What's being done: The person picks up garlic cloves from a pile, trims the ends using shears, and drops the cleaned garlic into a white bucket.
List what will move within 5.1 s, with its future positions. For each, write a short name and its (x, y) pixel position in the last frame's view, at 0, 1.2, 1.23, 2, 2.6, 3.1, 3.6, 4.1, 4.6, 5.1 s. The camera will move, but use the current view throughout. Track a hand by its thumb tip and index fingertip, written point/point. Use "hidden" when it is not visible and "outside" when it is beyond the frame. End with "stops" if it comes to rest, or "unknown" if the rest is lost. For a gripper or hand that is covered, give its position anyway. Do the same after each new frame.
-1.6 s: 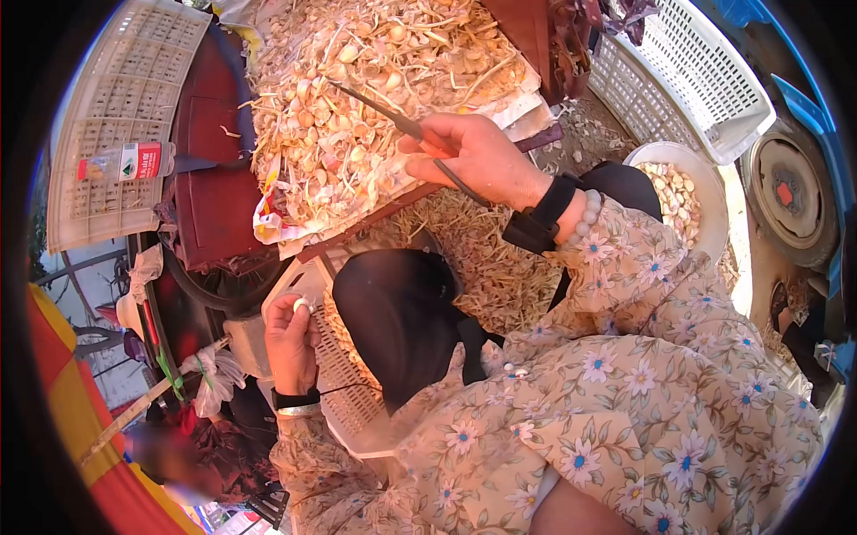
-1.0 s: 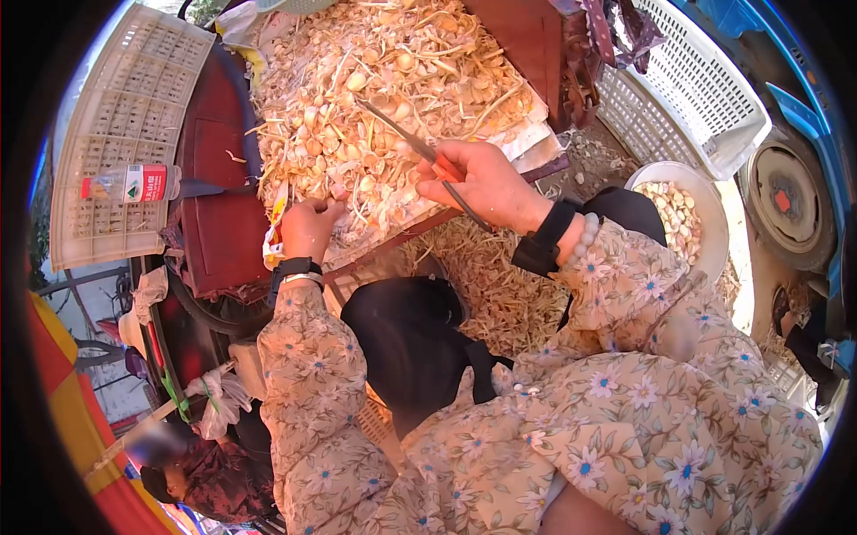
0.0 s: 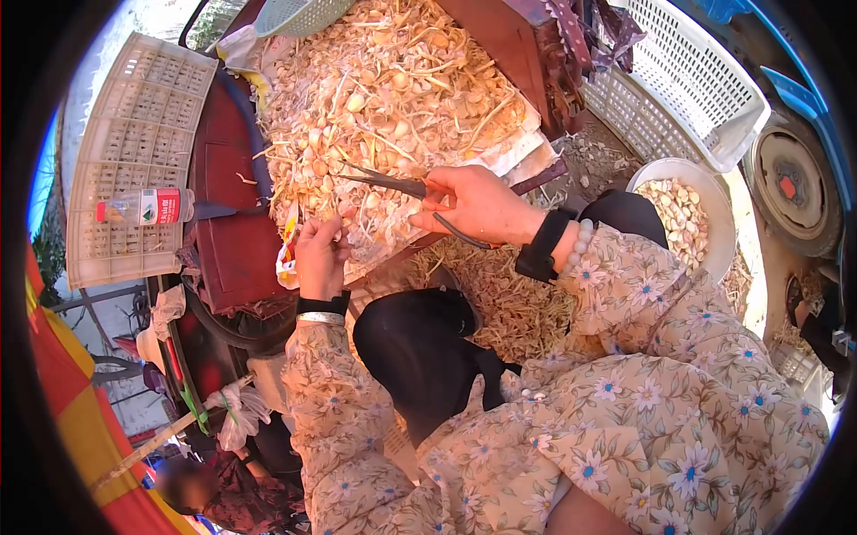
metal shears with orange handles: (412, 189) (408, 224) (408, 223) (408, 220) (409, 240) (434, 158) (428, 164) (413, 215) (418, 220) (414, 242)
garlic clove: (336, 231) (337, 226) (339, 226) (353, 227) (354, 245) hidden hidden hidden hidden hidden
garlic clove: hidden hidden hidden hidden hidden hidden (374, 200) (358, 216) (359, 228) (358, 254)
left hand: (337, 220)/(325, 230) (313, 217)/(333, 206) (315, 217)/(335, 205) (342, 231)/(351, 220) (339, 245)/(342, 232) (319, 363)/(316, 354) (376, 204)/(373, 189) (348, 227)/(344, 212) (367, 236)/(350, 219) (364, 261)/(349, 251)
right hand: (416, 221)/(437, 202) (428, 240)/(438, 210) (429, 239)/(438, 209) (427, 241)/(439, 210) (413, 269)/(446, 253) (421, 177)/(444, 204) (415, 190)/(445, 201) (424, 242)/(442, 207) (429, 246)/(446, 210) (427, 263)/(439, 227)

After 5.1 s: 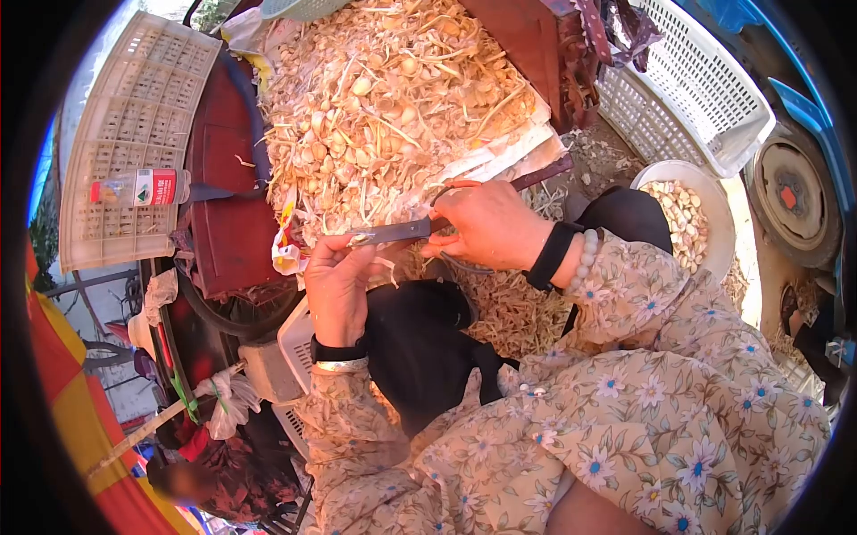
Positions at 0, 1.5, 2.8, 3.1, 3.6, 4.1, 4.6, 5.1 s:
metal shears with orange handles: (418, 229) (423, 171) (412, 218) (451, 150) (433, 184) (431, 176) (424, 183) (418, 216)
garlic clove: hidden (340, 193) (417, 241) (420, 264) hidden hidden hidden hidden
garlic clove: hidden hidden hidden hidden hidden (305, 202) (317, 188) (356, 220)
left hand: (365, 247)/(350, 236) (350, 199)/(339, 188) (418, 244)/(409, 224) (423, 270)/(414, 248) (331, 371)/(320, 371) (312, 198)/(308, 192) (320, 193)/(312, 177) (354, 226)/(337, 212)
right hand: (430, 251)/(444, 215) (416, 200)/(454, 207) (432, 243)/(437, 229) (444, 192)/(447, 189) (445, 225)/(452, 209) (439, 213)/(450, 201) (437, 219)/(448, 204) (434, 233)/(444, 206)

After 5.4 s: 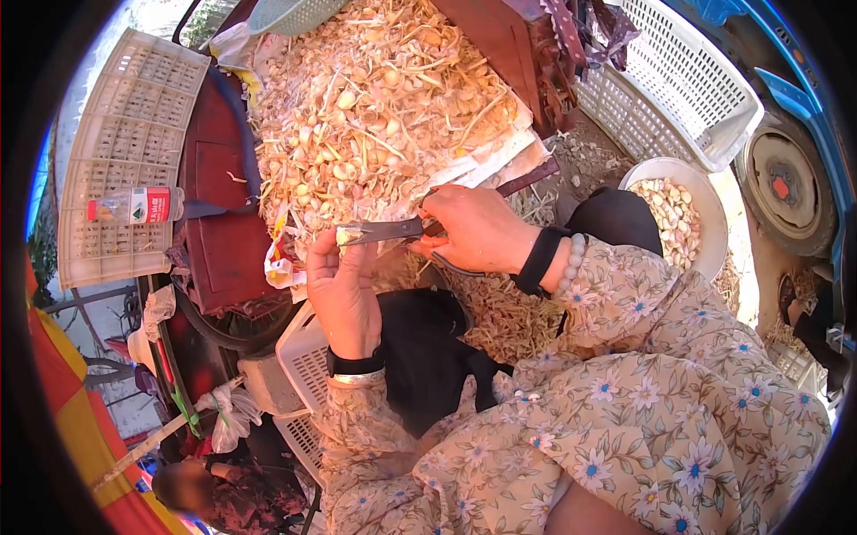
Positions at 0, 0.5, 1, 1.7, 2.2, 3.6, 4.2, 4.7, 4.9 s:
metal shears with orange handles: (408, 229) (412, 243) (415, 246) (413, 251) (416, 260) (402, 266) (440, 172) (426, 162) (421, 162)
garlic clove: (347, 237) (350, 252) (354, 259) (357, 270) (359, 272) (382, 297) (290, 389) hidden hidden
left hand: (353, 245)/(334, 227) (353, 259)/(336, 247) (360, 266)/(340, 258) (365, 275)/(346, 264) (366, 276)/(350, 269) (396, 288)/(390, 276) (286, 392)/(287, 384) (347, 192)/(340, 184) (360, 194)/(348, 188)
right hand: (422, 246)/(437, 219) (420, 268)/(441, 245) (423, 266)/(445, 242) (431, 282)/(443, 237) (426, 282)/(447, 255) (411, 303)/(403, 270) (414, 212)/(416, 207) (412, 201)/(417, 197) (407, 200)/(414, 198)

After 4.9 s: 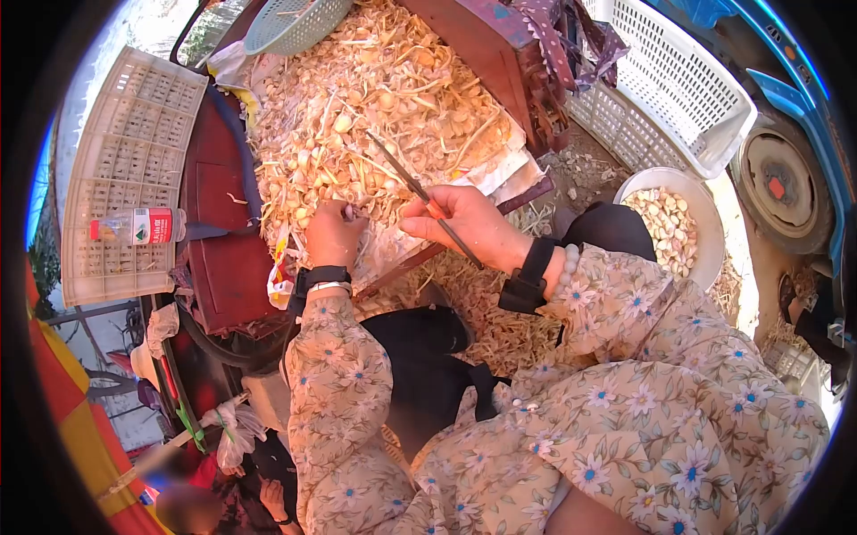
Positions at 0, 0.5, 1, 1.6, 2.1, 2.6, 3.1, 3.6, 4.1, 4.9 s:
metal shears with orange handles: (416, 187) (412, 209) (414, 225) (407, 288) (431, 302) (409, 232) (407, 230) (408, 249) (425, 189) (415, 200)
garlic clove: (351, 211) (380, 241) (401, 257) (424, 281) (322, 384) hidden hidden hidden hidden hidden
garlic clove: hidden hidden hidden hidden hidden hidden (339, 235) (354, 257) hidden hidden
left hand: (359, 216)/(347, 211) (377, 249)/(371, 238) (405, 274)/(401, 262) (413, 292)/(406, 279) (327, 382)/(327, 377) (351, 229)/(349, 225) (343, 238)/(336, 229) (367, 266)/(353, 254) (320, 227)/(318, 221) (338, 232)/(336, 218)
right hand: (404, 225)/(411, 222) (400, 248)/(401, 230) (403, 274)/(413, 256) (423, 293)/(430, 276) (452, 337)/(453, 318) (423, 272)/(422, 261) (419, 261)/(426, 242) (421, 266)/(434, 242) (407, 214)/(429, 235) (405, 230)/(431, 242)

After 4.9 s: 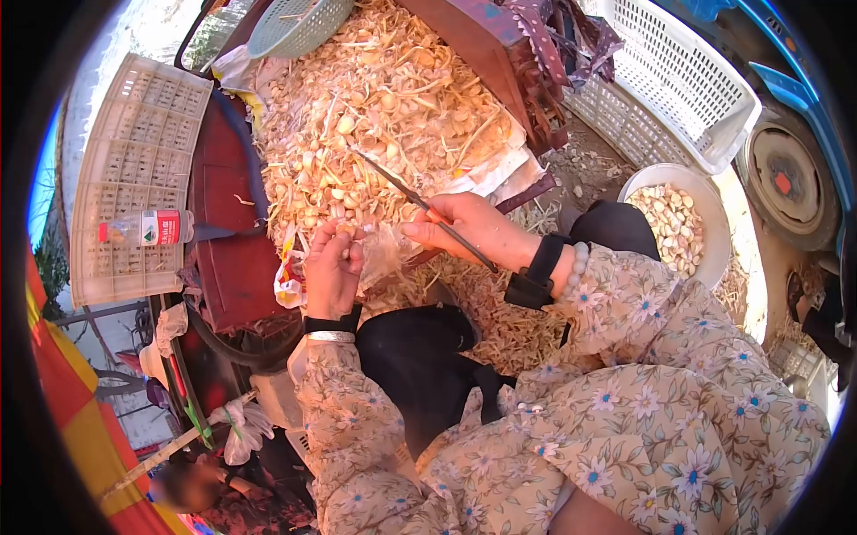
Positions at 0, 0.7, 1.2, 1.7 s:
metal shears with orange handles: (415, 199) (406, 244) (405, 276) (430, 190)
garlic clove: (351, 231) (350, 253) (345, 288) hidden
left hand: (341, 232)/(340, 218) (353, 257)/(342, 250) (348, 296)/(336, 297) (330, 384)/(324, 376)
right hand: (406, 229)/(432, 241) (414, 265)/(436, 236) (413, 304)/(441, 278) (409, 216)/(429, 234)

